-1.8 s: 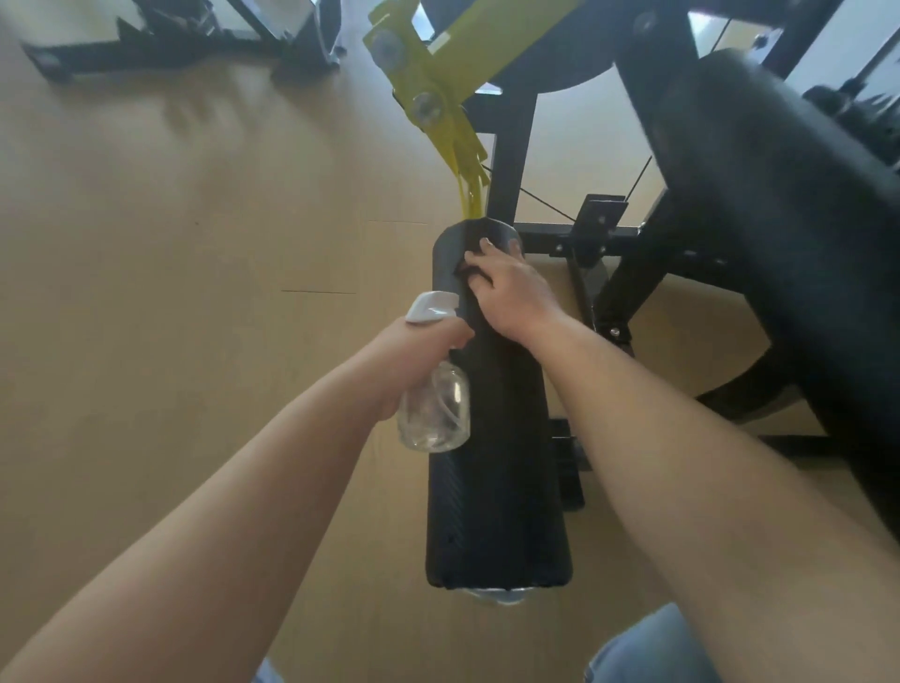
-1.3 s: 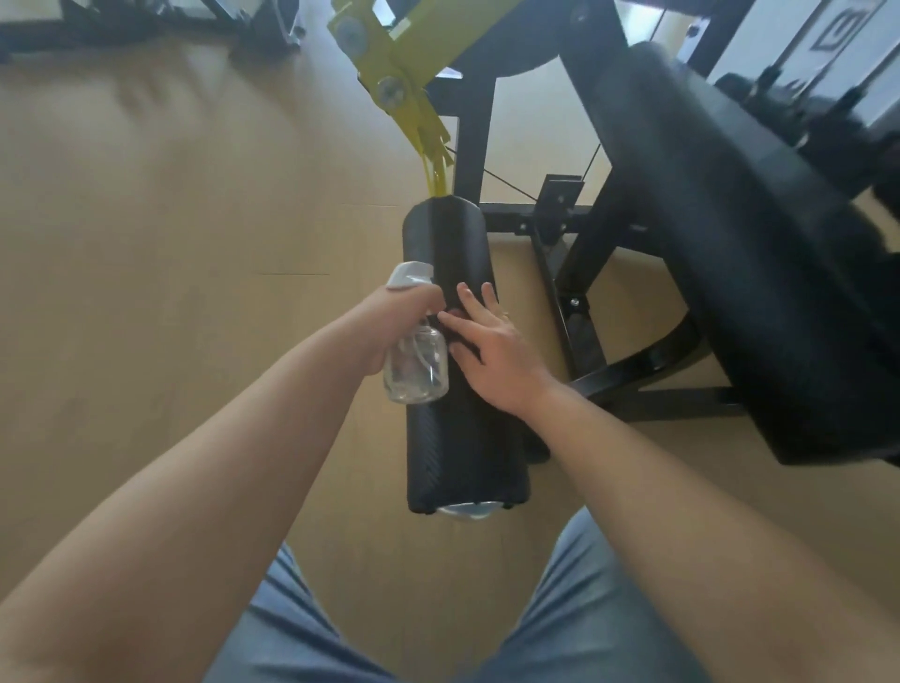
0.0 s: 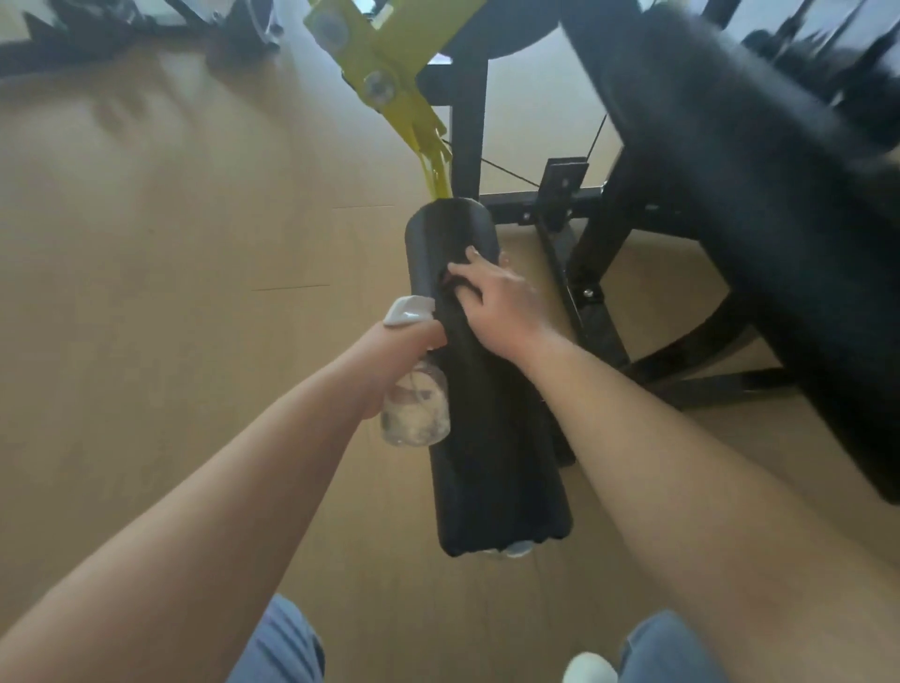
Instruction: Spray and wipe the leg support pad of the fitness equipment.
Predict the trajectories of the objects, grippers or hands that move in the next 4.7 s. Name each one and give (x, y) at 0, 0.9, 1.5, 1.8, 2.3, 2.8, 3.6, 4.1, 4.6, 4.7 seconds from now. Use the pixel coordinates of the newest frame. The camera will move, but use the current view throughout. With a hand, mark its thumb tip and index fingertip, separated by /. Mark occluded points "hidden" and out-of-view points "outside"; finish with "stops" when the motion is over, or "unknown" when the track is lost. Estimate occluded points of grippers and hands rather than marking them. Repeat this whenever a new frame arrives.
clear spray bottle with white trigger: (415, 386) (425, 370) (419, 369) (438, 389) (428, 376) (433, 374) (401, 383) (418, 367) (397, 380) (395, 377)
dark red and black cleaning cloth: (454, 283) (486, 355) (492, 386) (500, 479) (502, 360) (486, 205) (477, 330) (470, 227) (464, 288) (461, 303)
left hand: (444, 341)/(443, 339) (472, 322)/(456, 326) (469, 325)/(452, 327) (499, 354)/(471, 361) (476, 337)/(456, 346) (477, 322)/(453, 336) (450, 341)/(433, 348) (473, 333)/(448, 325) (450, 347)/(434, 336) (445, 345)/(435, 332)
right hand: (461, 282)/(450, 264) (488, 358)/(474, 319) (493, 397)/(486, 359) (495, 484)/(483, 446) (500, 365)/(517, 324) (482, 197)/(483, 183) (470, 329)/(462, 294) (467, 227)/(466, 207) (467, 291)/(453, 263) (465, 304)/(450, 275)

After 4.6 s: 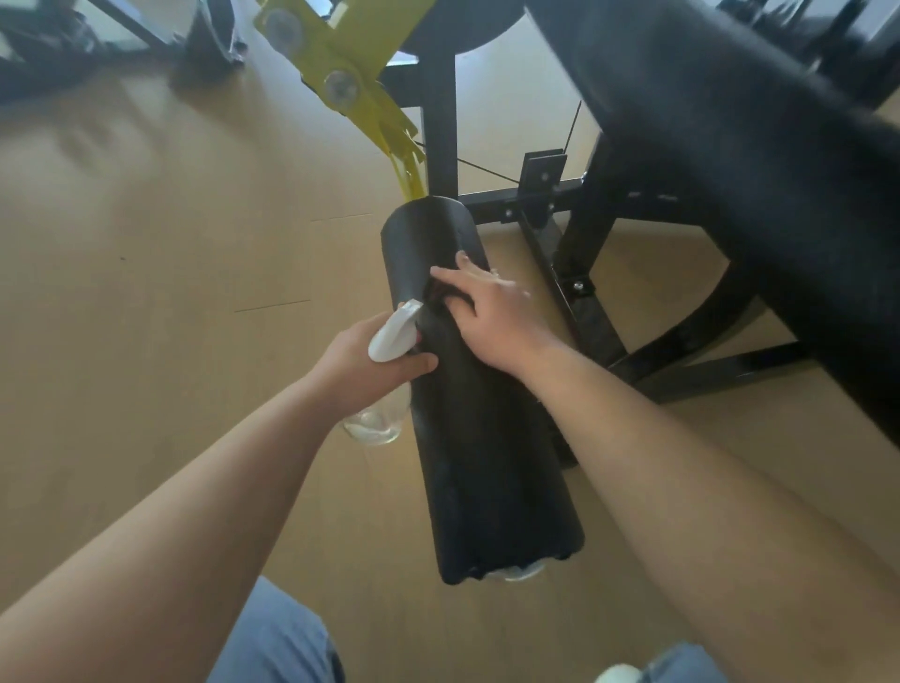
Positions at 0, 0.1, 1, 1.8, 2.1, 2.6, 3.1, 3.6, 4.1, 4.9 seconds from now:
clear spray bottle with white trigger: (381, 399) (378, 395) (390, 377) (355, 425) (378, 398) (395, 390) (361, 418) (387, 372) (405, 365) (392, 428)
dark red and black cleaning cloth: (444, 293) (442, 309) (442, 205) (358, 357) (447, 333) (418, 204) (444, 270) (442, 272) (421, 218) (594, 400)
left hand: (434, 357)/(417, 347) (430, 356)/(417, 342) (446, 337)/(421, 313) (372, 370)/(383, 365) (417, 354)/(406, 334) (449, 349)/(427, 330) (445, 383)/(433, 358) (431, 323)/(431, 322) (451, 318)/(434, 327) (448, 392)/(442, 402)
right hand: (448, 295)/(430, 267) (447, 309)/(428, 280) (445, 200)/(440, 186) (375, 368)/(348, 344) (448, 335)/(439, 294) (421, 198)/(416, 186) (446, 272)/(434, 243) (443, 276)/(434, 240) (425, 214)/(421, 192) (596, 350)/(577, 344)

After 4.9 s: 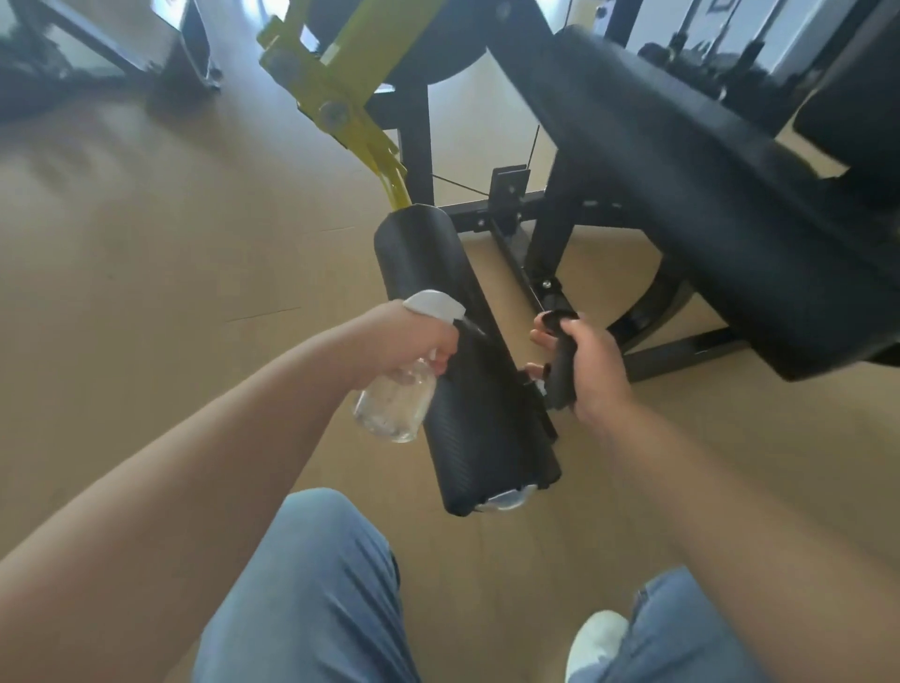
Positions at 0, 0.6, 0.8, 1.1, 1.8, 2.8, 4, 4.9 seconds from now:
clear spray bottle with white trigger: (402, 383) (385, 392) (401, 391) (412, 386) (416, 380) (417, 369) (398, 375) (402, 379)
dark red and black cleaning cloth: (560, 362) (471, 340) (492, 320) (489, 361) (457, 328) (432, 264) (416, 244) (463, 330)
left hand: (446, 353)/(442, 361) (429, 346)/(416, 355) (443, 335)/(424, 343) (453, 330)/(429, 336) (451, 331)/(434, 331) (452, 327)/(441, 333) (437, 332)/(426, 329) (443, 335)/(424, 334)
right hand: (559, 321)/(544, 319) (472, 333)/(458, 325) (499, 308)/(502, 300) (492, 372)/(496, 333) (454, 332)/(441, 314) (436, 256)/(435, 227) (422, 238)/(413, 220) (459, 334)/(438, 315)

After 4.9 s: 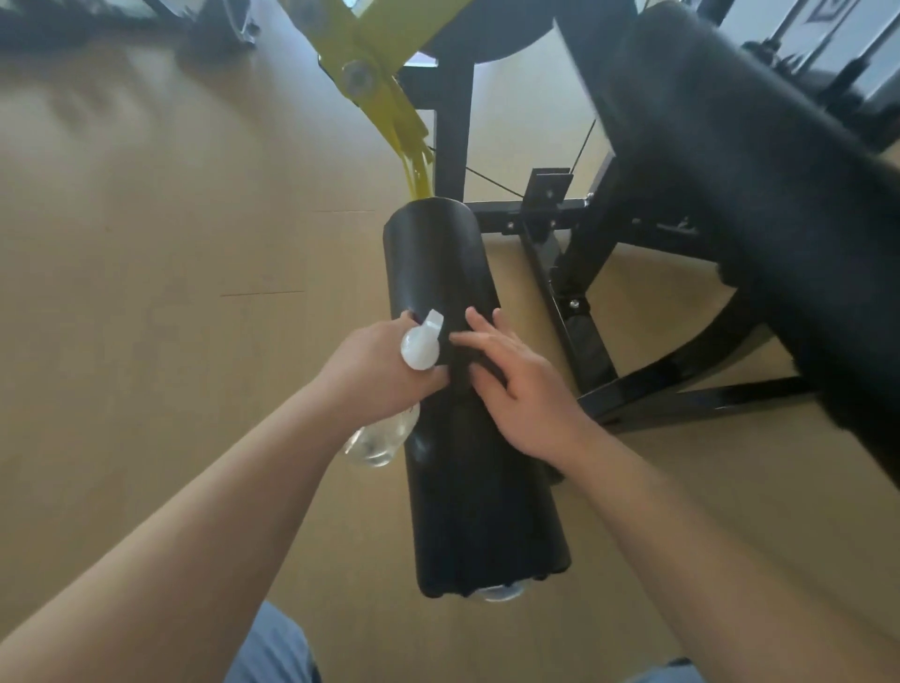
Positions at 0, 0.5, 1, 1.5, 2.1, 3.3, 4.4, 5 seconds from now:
clear spray bottle with white trigger: (392, 415) (397, 412) (384, 404) (377, 417) (387, 411) (380, 435) (387, 425) (393, 428)
dark red and black cleaning cloth: (475, 362) (471, 226) (414, 228) (439, 330) (454, 226) (474, 525) (477, 334) (506, 463)
left hand: (450, 366)/(427, 362) (463, 368)/(431, 357) (448, 361)/(429, 336) (432, 369)/(421, 351) (448, 362)/(425, 350) (437, 379)/(416, 373) (422, 385)/(423, 363) (442, 381)/(429, 364)
right hand: (470, 366)/(447, 339) (472, 220)/(458, 219) (420, 216)/(411, 201) (436, 329)/(417, 329) (447, 223)/(436, 205) (469, 527)/(449, 500) (463, 329)/(451, 318) (475, 460)/(464, 454)

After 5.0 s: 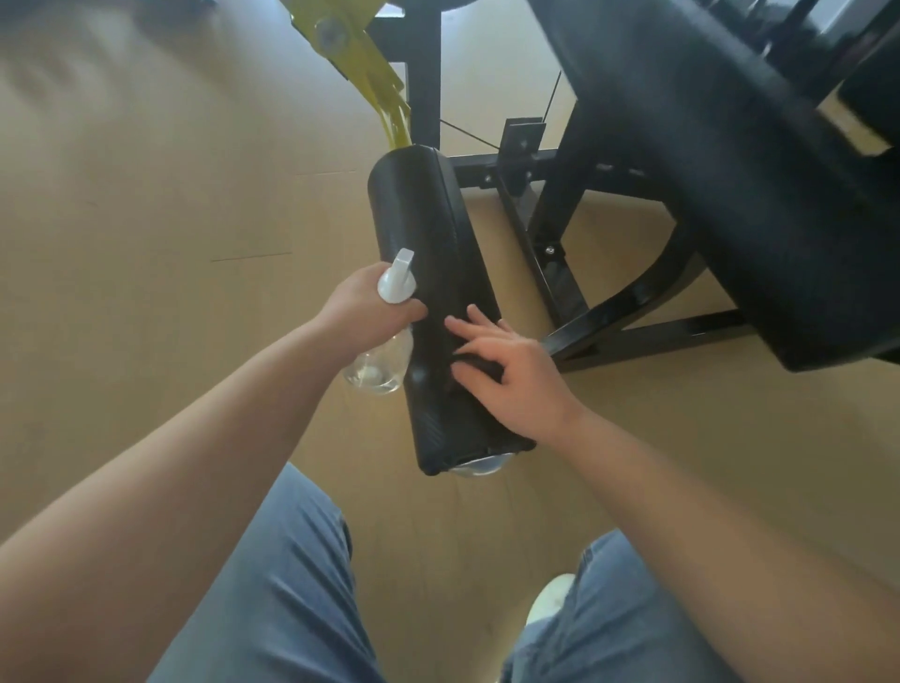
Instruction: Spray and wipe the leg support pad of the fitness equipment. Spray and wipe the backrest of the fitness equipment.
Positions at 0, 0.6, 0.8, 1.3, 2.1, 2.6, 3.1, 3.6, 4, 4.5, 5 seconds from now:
clear spray bottle with white trigger: (382, 346) (178, 437) hidden hidden hidden hidden hidden hidden hidden hidden hidden
dark red and black cleaning cloth: (480, 366) (351, 333) (200, 264) hidden hidden hidden hidden hidden hidden outside hidden
left hand: (423, 304)/(411, 291) (230, 321)/(217, 324) outside unknown
right hand: (453, 364)/(444, 362) (331, 236)/(313, 278) (136, 17)/(173, 191) unknown

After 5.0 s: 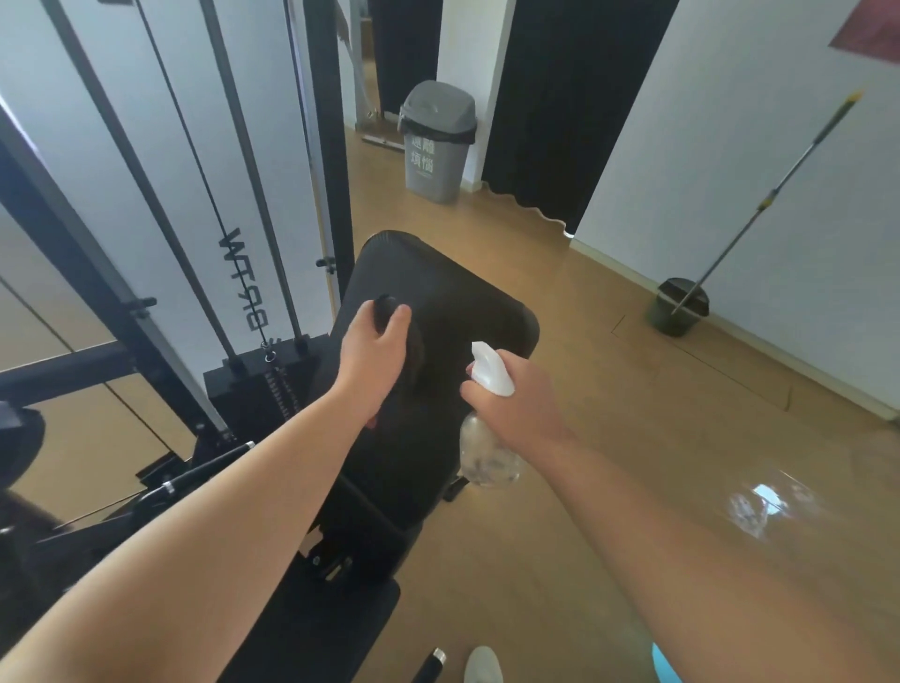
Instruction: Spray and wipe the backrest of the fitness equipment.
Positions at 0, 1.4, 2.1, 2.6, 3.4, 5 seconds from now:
clear spray bottle with white trigger: (489, 431) (583, 352) (579, 330) (518, 303) (465, 324) (367, 412)
dark red and black cleaning cloth: (402, 342) (486, 329) (481, 315) (430, 269) (385, 258) (317, 397)
left hand: (399, 304)/(397, 307) (507, 308)/(504, 297) (520, 322)/(528, 314) (445, 247)/(449, 252) (374, 227)/(381, 225) (338, 378)/(312, 363)
right hand: (470, 383)/(486, 385) (555, 315)/(562, 314) (548, 290)/(545, 290) (482, 264)/(483, 265) (432, 285)/(442, 287) (335, 380)/(347, 382)

